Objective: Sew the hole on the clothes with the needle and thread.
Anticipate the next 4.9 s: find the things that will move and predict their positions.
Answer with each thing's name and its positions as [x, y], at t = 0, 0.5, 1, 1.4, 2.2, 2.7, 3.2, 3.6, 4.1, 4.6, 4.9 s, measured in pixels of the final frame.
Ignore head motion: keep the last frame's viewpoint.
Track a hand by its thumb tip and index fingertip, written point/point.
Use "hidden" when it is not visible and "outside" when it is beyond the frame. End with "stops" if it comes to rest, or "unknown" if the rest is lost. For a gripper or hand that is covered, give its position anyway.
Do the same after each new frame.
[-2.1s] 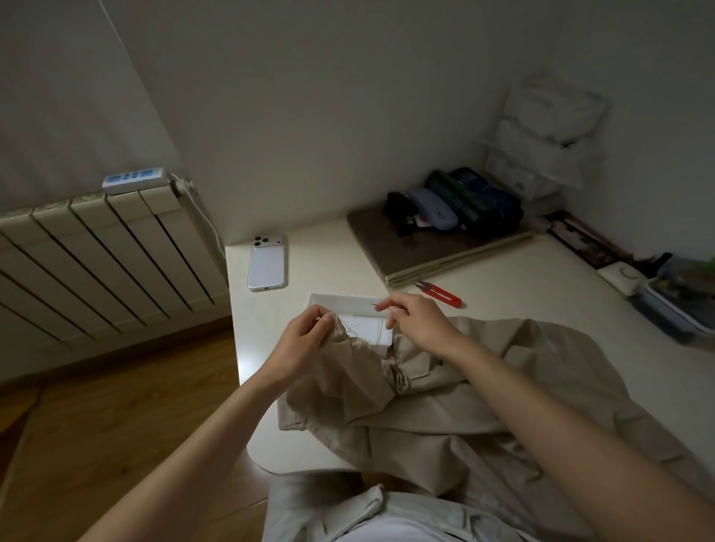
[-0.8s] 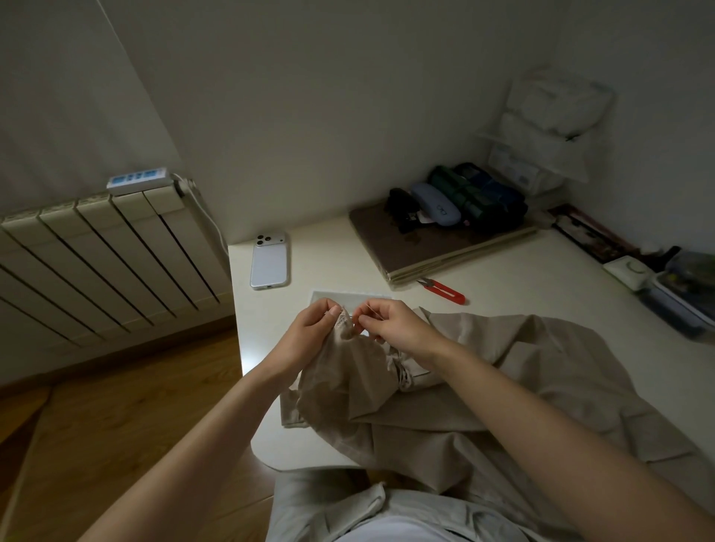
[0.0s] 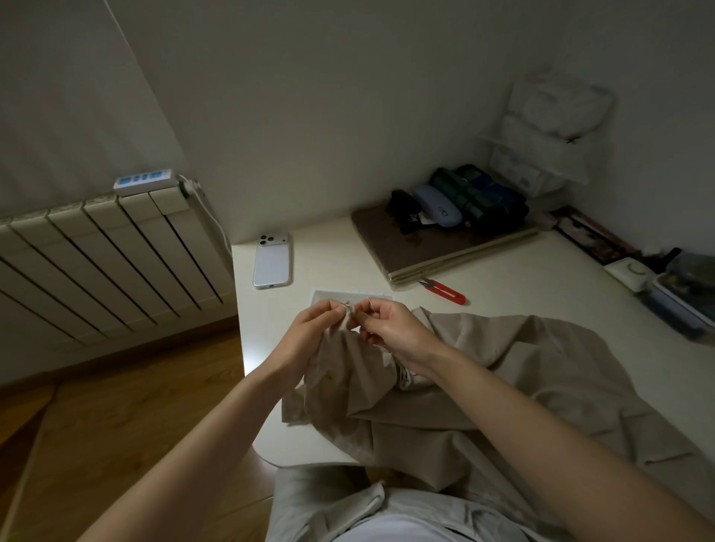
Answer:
threaded sewing needle: [349, 311] [350, 311] [342, 302] [345, 298] hidden hidden hidden hidden hidden [371, 283] [371, 264]
left hand: [342, 306]/[352, 321] [343, 308]/[352, 320] [338, 301]/[345, 317] [346, 303]/[358, 314] [370, 308]/[382, 307] [350, 278]/[367, 298] [309, 308]/[323, 320] [308, 363]/[306, 364] [315, 357]/[312, 363] [322, 340]/[321, 311] [365, 309]/[377, 316]
right hand: [349, 311]/[341, 315] [359, 316]/[348, 317] [392, 321]/[385, 322] [352, 306]/[348, 291] [376, 256]/[367, 258] [417, 288]/[408, 292] [350, 352]/[352, 348] [365, 357]/[370, 362] [384, 350]/[390, 355] [361, 288]/[361, 298] [387, 267]/[370, 276]

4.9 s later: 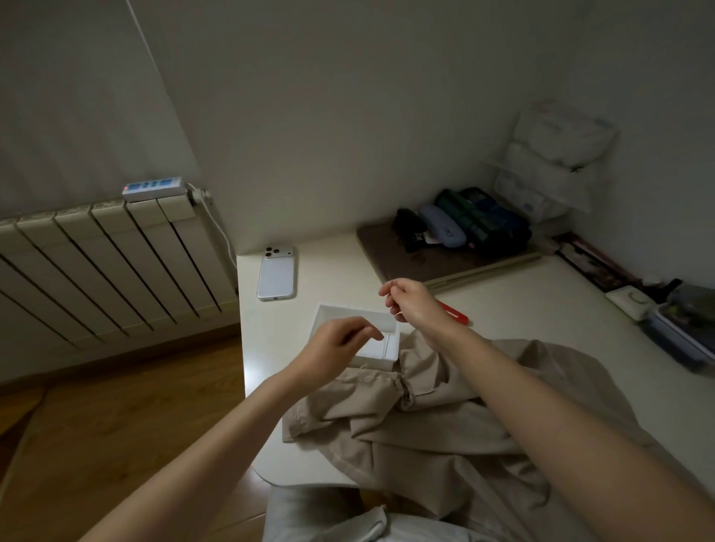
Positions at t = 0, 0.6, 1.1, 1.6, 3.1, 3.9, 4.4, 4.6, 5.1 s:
threaded sewing needle: [379, 282] [379, 242] [406, 249] [385, 272] [341, 292] [343, 299] [366, 277] [370, 265] [320, 295]
left hand: [372, 327]/[384, 334] [364, 332]/[389, 323] [343, 348]/[326, 340] [390, 298]/[371, 318] [342, 297]/[356, 291] [331, 307]/[331, 290] [298, 334]/[296, 316] [304, 340]/[293, 353] [296, 276]/[301, 292]
right hand: [394, 286]/[377, 294] [376, 249]/[362, 256] [403, 258]/[389, 264] [382, 280]/[372, 285] [352, 313]/[339, 312] [351, 309]/[341, 312] [369, 283]/[360, 288] [372, 274]/[361, 277] [333, 300]/[321, 305]

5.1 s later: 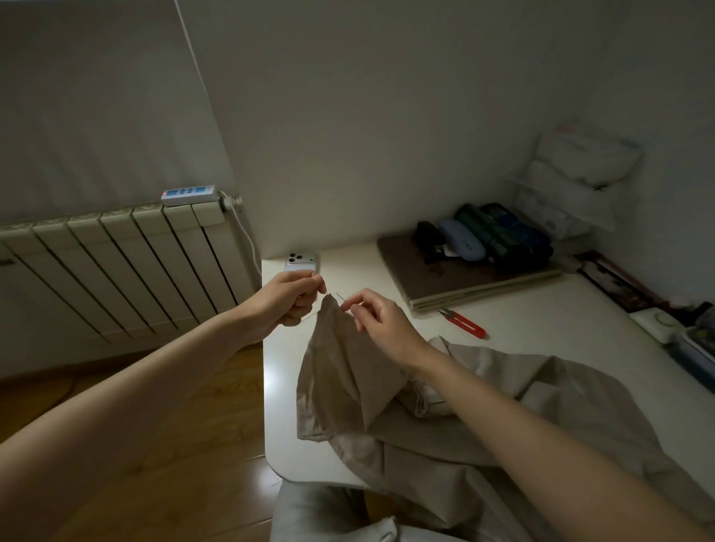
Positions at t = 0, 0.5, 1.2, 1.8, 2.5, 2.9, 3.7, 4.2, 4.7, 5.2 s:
threaded sewing needle: [341, 297] [343, 290] hidden hidden [409, 249] [390, 265] [406, 315] hidden hidden hidden
left hand: [320, 278]/[323, 293] [341, 291]/[347, 306] [339, 308]/[335, 312] [343, 301]/[341, 303] [363, 314]/[363, 314] [363, 299]/[355, 300] [358, 315]/[365, 322] [362, 304]/[364, 313] [360, 319]/[362, 324] [361, 326]/[359, 327]
right hand: [353, 303]/[341, 307] [348, 293]/[342, 302] [355, 280]/[329, 275] [372, 270]/[365, 269] [402, 255]/[395, 254] [386, 272]/[379, 274] [414, 301]/[407, 302] [358, 305]/[353, 314] [423, 322]/[423, 332] [433, 340]/[430, 335]

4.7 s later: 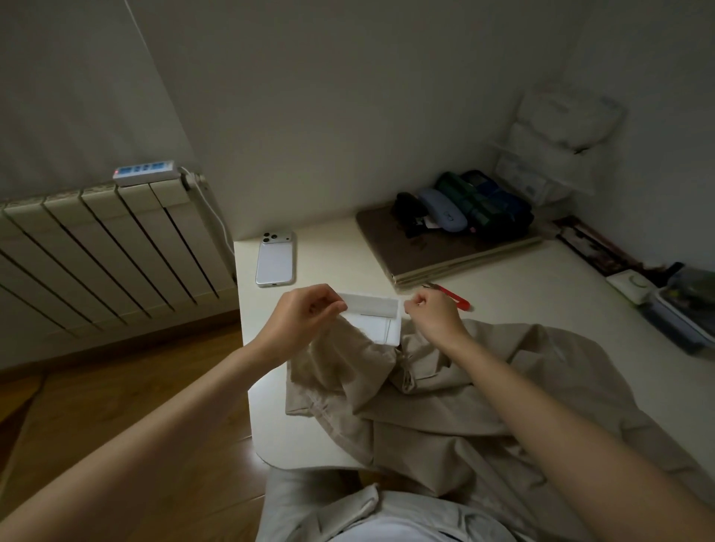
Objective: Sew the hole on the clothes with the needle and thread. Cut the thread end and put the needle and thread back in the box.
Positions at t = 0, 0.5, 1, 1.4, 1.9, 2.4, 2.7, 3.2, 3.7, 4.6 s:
beige garment: [485, 411] [485, 410] [473, 397] [474, 390] [483, 390] [485, 391] [486, 392] [488, 392] stops
red thread snips: [449, 296] [449, 296] [449, 296] [437, 287] [394, 303] [371, 322] [373, 323] [371, 324] [433, 314] [441, 346]
left hand: [343, 302]/[345, 306] [345, 308]/[343, 309] [348, 318]/[345, 325] [363, 309]/[362, 319] [362, 296]/[361, 308] [364, 303]/[352, 320] [368, 308]/[357, 323] [374, 312]/[349, 333] [365, 325]/[363, 335] [348, 360]/[347, 361]
right hand: [408, 300]/[409, 310] [418, 316]/[416, 312] [437, 299]/[446, 286] [447, 303]/[452, 293] [391, 316]/[388, 333] [366, 331]/[373, 354] [367, 331]/[366, 353] [363, 330]/[366, 353] [401, 315]/[405, 334] [406, 342]/[406, 362]

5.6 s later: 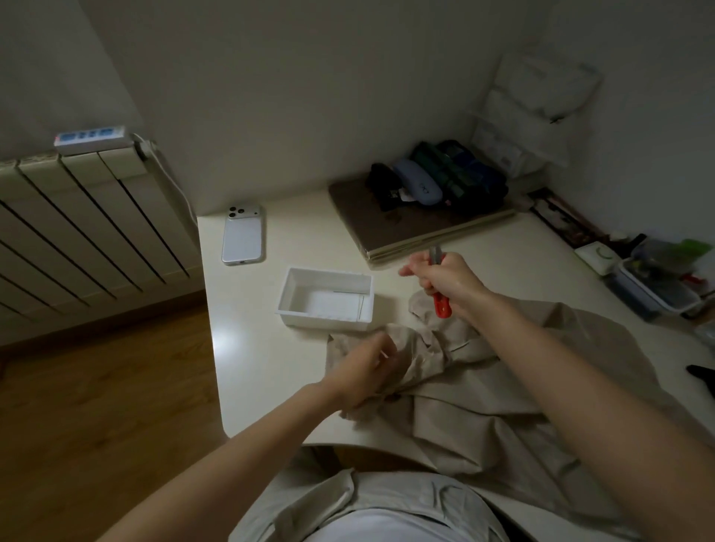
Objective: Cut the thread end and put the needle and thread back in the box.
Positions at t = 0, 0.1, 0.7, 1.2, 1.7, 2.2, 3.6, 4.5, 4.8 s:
beige garment: [514, 391] [514, 388] [514, 388] [525, 391] [548, 382] [503, 338] [431, 356] [340, 389] [380, 306]
threaded sewing needle: hidden hidden hidden hidden hidden hidden [432, 353] [447, 370] [503, 307]
red thread snips: [439, 284] [434, 291] [413, 337] [436, 315] [455, 297] hidden hidden [458, 441] [509, 375]
white plastic box: [326, 298] [326, 298] [326, 298] [326, 298] [297, 288] [296, 291] [305, 301] stops
left hand: [391, 356]/[394, 356] [375, 327]/[377, 317] [381, 350]/[380, 339] [327, 325]/[328, 310] [303, 299]/[297, 302] [310, 306]/[306, 307] [400, 361]/[396, 360] [330, 361]/[330, 353] [361, 282]/[365, 256]
right hand: [411, 261]/[402, 270] [404, 276]/[394, 279] [380, 344]/[381, 351] [398, 342]/[397, 342] [456, 306]/[454, 316] [425, 261]/[423, 271] [453, 343]/[445, 351] [454, 385]/[440, 398] [512, 325]/[493, 327]

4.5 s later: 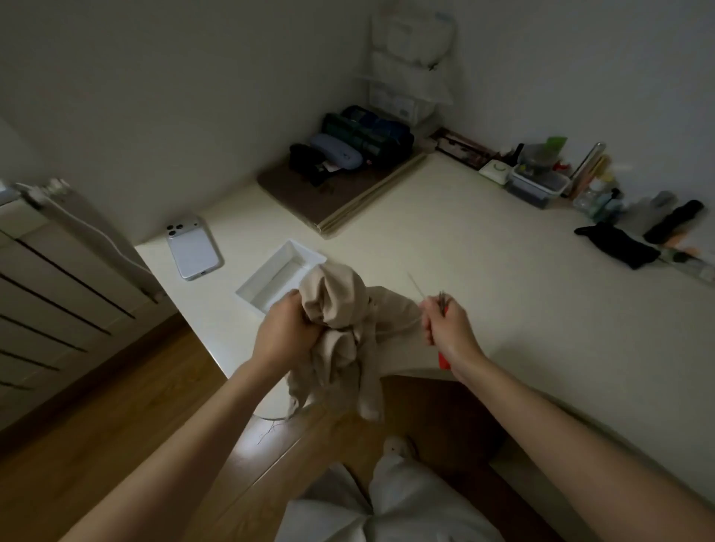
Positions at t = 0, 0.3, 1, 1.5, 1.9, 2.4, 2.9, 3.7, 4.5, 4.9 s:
beige garment: [344, 330] [351, 254] [444, 250] stops
threaded sewing needle: [418, 286] [442, 221] hidden hidden [395, 263] [394, 262] [377, 255] [362, 251] hidden hidden
red thread snips: [442, 332] [461, 268] [475, 248] [434, 267] [424, 267] [419, 269] [412, 267] [395, 261] [314, 276] [320, 283]
white plastic box: [280, 280] [280, 280] [280, 280] [280, 280] [280, 280] [280, 280] [280, 280] [281, 279] [302, 294] [304, 293]
white thread spool: hidden hidden [380, 316] [364, 294] [368, 262] [371, 260] [374, 260] [366, 257] [303, 291] [289, 298]
left hand: [327, 313]/[324, 308] [330, 239]/[325, 218] [382, 317]/[382, 294] [367, 300]/[357, 287] [372, 267]/[360, 260] [378, 266]/[366, 261] [383, 268]/[367, 262] [285, 309]/[279, 292] [291, 342]/[290, 334] [302, 313]/[295, 301]
right hand: [426, 295]/[419, 308] [452, 232]/[440, 238] [463, 236]/[459, 252] [417, 260]/[414, 267] [404, 263]/[409, 271] [401, 261]/[402, 271] [392, 260]/[391, 271] [381, 258]/[380, 267] [313, 276]/[317, 286] [308, 293]/[311, 297]

